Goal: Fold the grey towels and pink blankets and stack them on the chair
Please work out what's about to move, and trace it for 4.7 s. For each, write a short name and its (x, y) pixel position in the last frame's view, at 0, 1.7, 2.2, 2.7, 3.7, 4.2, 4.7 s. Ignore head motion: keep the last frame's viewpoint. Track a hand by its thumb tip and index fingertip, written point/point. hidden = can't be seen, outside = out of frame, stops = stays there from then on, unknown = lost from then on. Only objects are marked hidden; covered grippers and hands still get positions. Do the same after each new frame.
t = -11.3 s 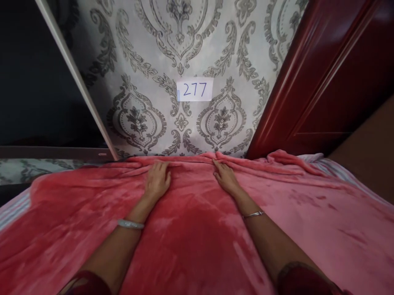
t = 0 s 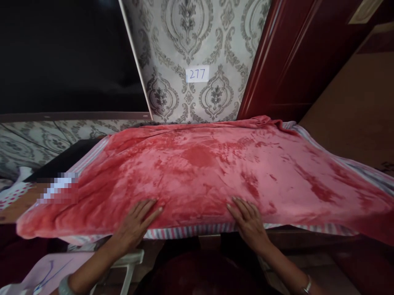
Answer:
pink fleece blanket: (200, 174) hidden (201, 170) (204, 166) hidden hidden (209, 166)

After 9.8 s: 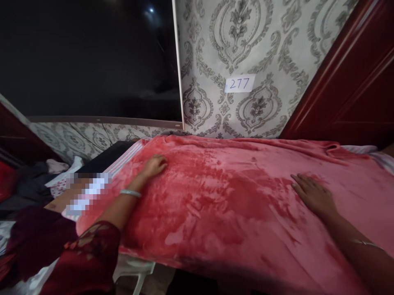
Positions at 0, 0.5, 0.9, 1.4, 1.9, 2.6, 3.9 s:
pink fleece blanket: (237, 205) (231, 203) (224, 200) (223, 199) (223, 199) (227, 198) (226, 197)
left hand: (165, 163)/(167, 163) (185, 168)/(186, 170) (183, 161)/(185, 163) (183, 157)/(183, 159) (189, 163)/(186, 166) (152, 160)/(152, 162) (127, 157)/(124, 155)

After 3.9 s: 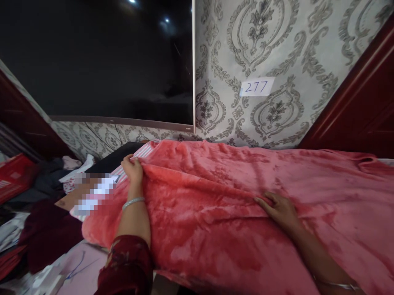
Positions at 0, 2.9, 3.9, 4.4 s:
pink fleece blanket: (240, 209) (257, 233) (231, 207) (233, 205)
left hand: (136, 158)/(134, 155) (168, 186)/(165, 183) unknown
right hand: (255, 197)/(267, 208) outside (390, 225)/(373, 212) (370, 224)/(359, 221)

